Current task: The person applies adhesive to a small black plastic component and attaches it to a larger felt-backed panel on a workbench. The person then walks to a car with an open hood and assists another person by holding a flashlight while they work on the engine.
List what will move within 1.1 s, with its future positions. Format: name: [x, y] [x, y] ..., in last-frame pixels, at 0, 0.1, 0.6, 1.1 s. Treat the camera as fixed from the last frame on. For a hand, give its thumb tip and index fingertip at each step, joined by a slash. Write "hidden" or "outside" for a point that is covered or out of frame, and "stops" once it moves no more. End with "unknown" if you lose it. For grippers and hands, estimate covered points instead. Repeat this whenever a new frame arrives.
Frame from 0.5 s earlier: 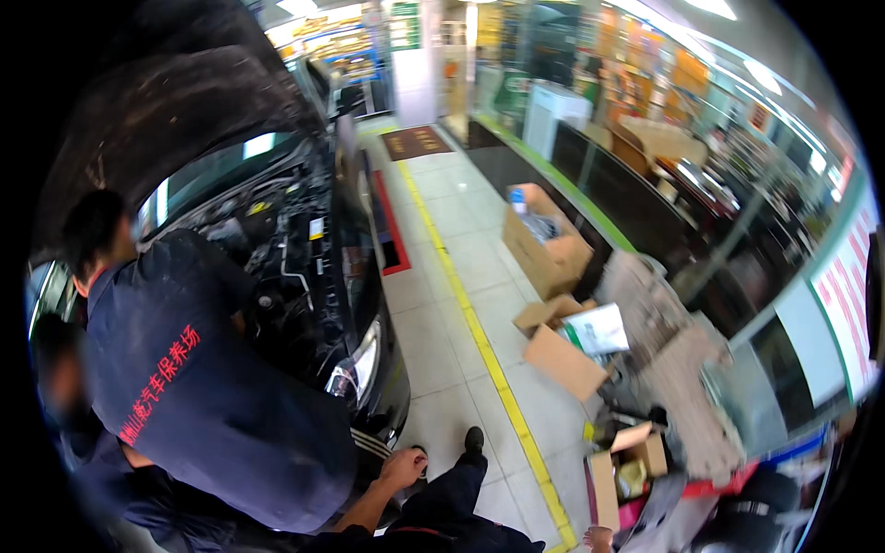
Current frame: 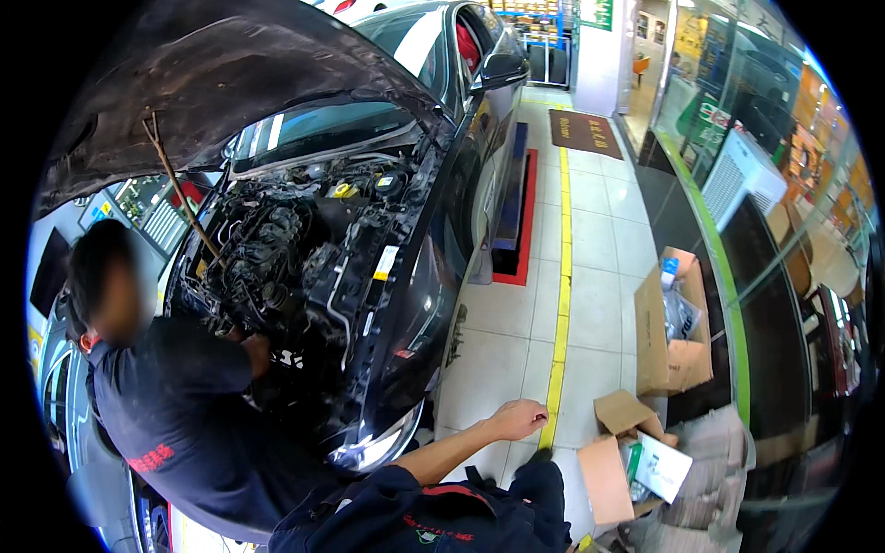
left hand: [540, 421]/[538, 419] [539, 394]/[536, 393] [484, 387]/[483, 392] [546, 196]/[546, 200]
right hand: [558, 529]/[556, 530] [572, 508]/[568, 510] [668, 345]/[668, 349] [648, 279]/[646, 285]

